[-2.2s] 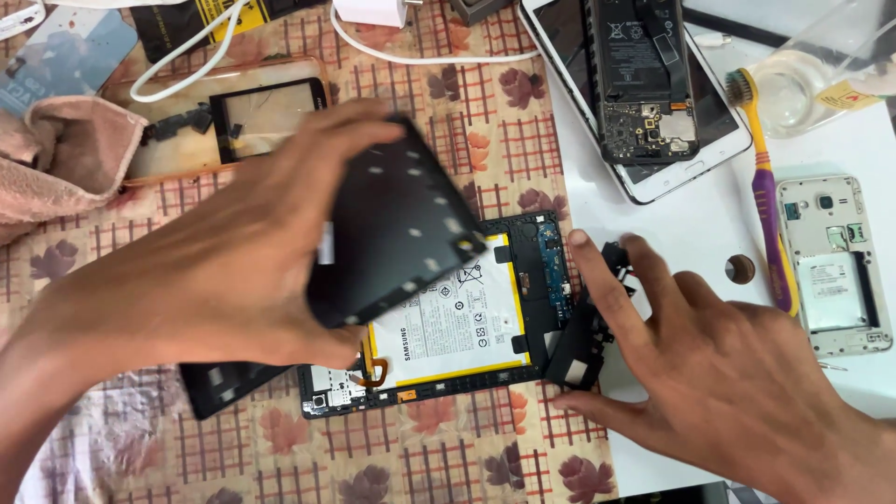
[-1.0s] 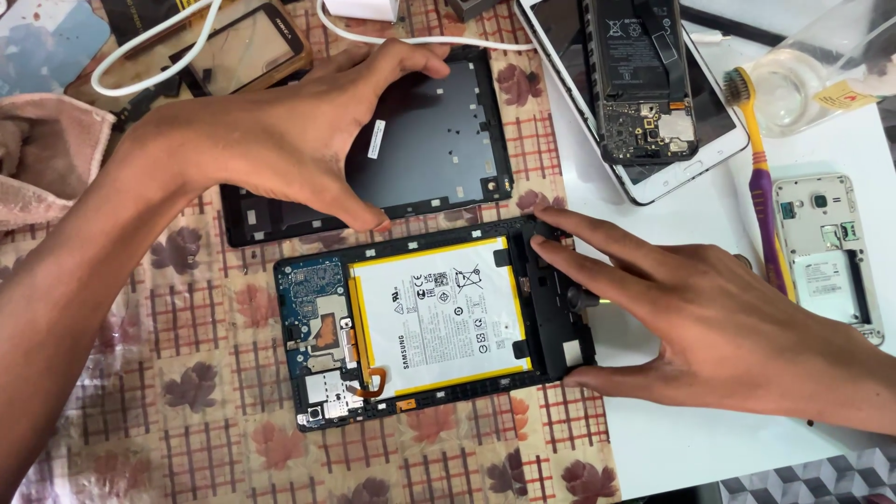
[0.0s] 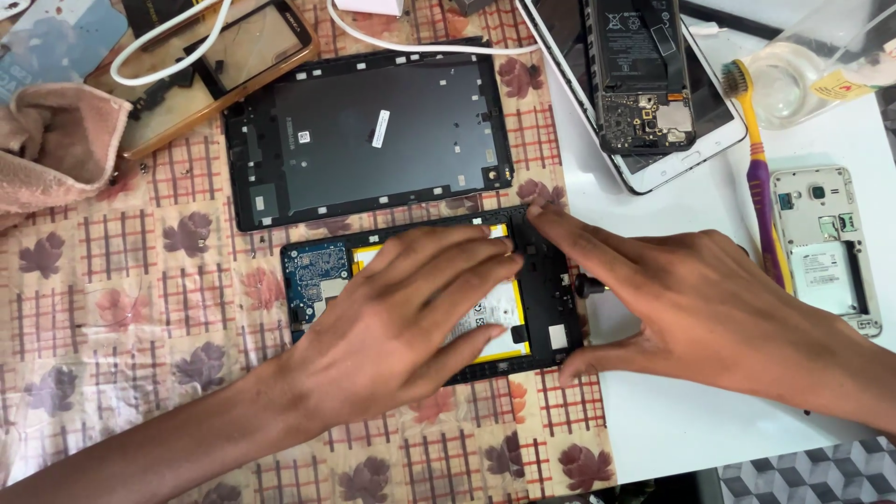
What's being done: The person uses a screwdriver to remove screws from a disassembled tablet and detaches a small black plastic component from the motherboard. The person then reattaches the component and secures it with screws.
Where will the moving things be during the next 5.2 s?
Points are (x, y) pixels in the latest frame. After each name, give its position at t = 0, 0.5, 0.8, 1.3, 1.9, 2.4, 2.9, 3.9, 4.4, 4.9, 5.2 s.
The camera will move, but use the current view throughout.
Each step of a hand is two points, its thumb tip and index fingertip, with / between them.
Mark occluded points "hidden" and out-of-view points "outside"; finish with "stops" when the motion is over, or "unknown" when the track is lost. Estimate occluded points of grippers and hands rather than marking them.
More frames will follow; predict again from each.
small black plastic component: (553, 291) (551, 289) (550, 289) (546, 291) (623, 293) (628, 310) (622, 315) (606, 292) stops
green and black screwdriver: (594, 286) (594, 286) (594, 286) (590, 248) (683, 211) (645, 251) (645, 265) (645, 295) stops
left hand: (499, 332)/(507, 262) (453, 264)/(483, 231) (404, 214)/(448, 199) (423, 230)/(459, 215) (451, 270)/(497, 237) (437, 266)/(489, 239) (433, 276)/(473, 249) (430, 290)/(480, 255) (501, 345)/(529, 272) (514, 392)/(536, 264) (518, 371)/(537, 263)
right hand: (565, 379)/(538, 202) (556, 384)/(522, 229) (561, 375)/(521, 219) (545, 356)/(513, 193) (621, 260)/(605, 235) (594, 300)/(588, 228) (654, 394)/(601, 249) (635, 378)/(583, 236) (629, 379)/(574, 246) stops

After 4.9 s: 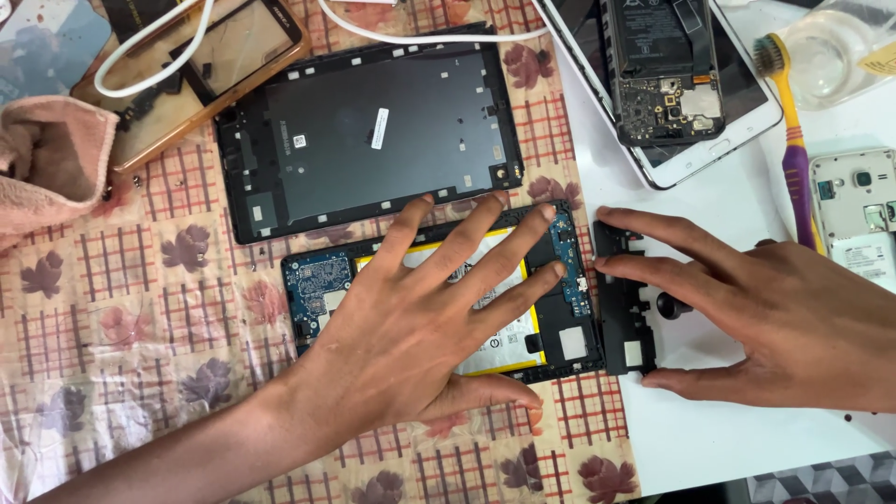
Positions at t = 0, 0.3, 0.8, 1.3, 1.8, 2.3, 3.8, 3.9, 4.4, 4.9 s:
small black plastic component: (624, 298) (624, 298) (626, 297) (628, 297) (627, 297) (626, 298) (564, 306) (564, 305) (638, 272) (632, 293)
left hand: (533, 408)/(554, 271) (537, 385)/(555, 269) (535, 316)/(553, 260) (515, 280)/(555, 272) (516, 292)/(558, 276) (516, 296)/(550, 271) (504, 266)/(520, 241) (503, 271)/(517, 250) (521, 320)/(545, 284) (514, 298)/(549, 261)
right hand: (652, 387)/(592, 251) (655, 386)/(594, 252) (655, 386)/(596, 249) (658, 387)/(601, 249) (655, 387)/(597, 247) (653, 390)/(593, 246) (606, 388)/(532, 232) (602, 386)/(533, 241) (686, 355)/(611, 219) (687, 373)/(611, 236)

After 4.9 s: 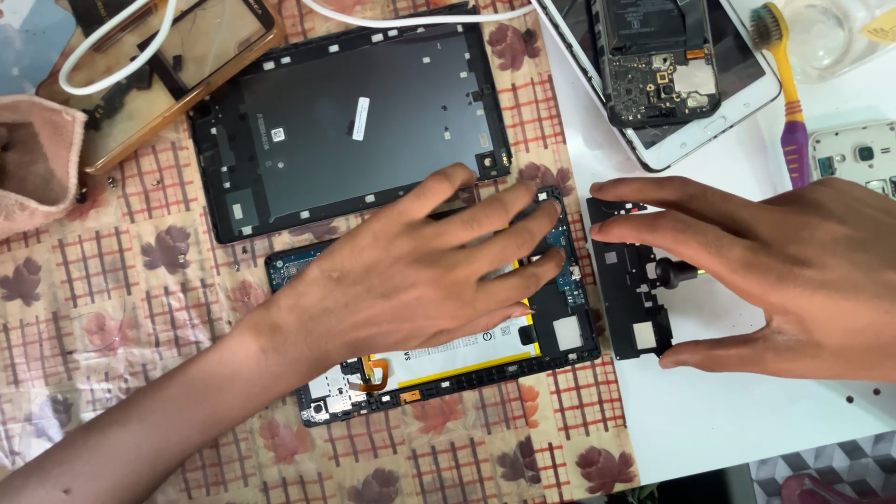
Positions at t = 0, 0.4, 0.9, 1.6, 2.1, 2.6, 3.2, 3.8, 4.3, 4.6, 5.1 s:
small black plastic component: (629, 279) (633, 274) (632, 275) (561, 290) (565, 288) (566, 281) (558, 258) stops
green and black screwdriver: (683, 272) (683, 272) (683, 272) (683, 272) (683, 272) (770, 142) (696, 167) (476, 41) (463, 45) (479, 34) (635, 94)
left hand: (508, 288)/(542, 249) (511, 306)/(537, 266) (523, 331)/(554, 264) (510, 264)/(531, 221) (526, 320)/(542, 298) (548, 364)/(527, 315) (538, 351)/(534, 325) (518, 348)/(545, 331) (514, 350)/(553, 326) (523, 350)/(552, 327) (518, 352)/(537, 332)
right hand: (686, 358)/(606, 220) (690, 352)/(608, 206) (690, 357)/(608, 212) (594, 378)/(531, 222) (602, 374)/(538, 184) (697, 143)/(666, 136) (668, 195)/(679, 102) (519, 76)/outside (492, 81)/outside (510, 71)/outside (645, 105)/outside

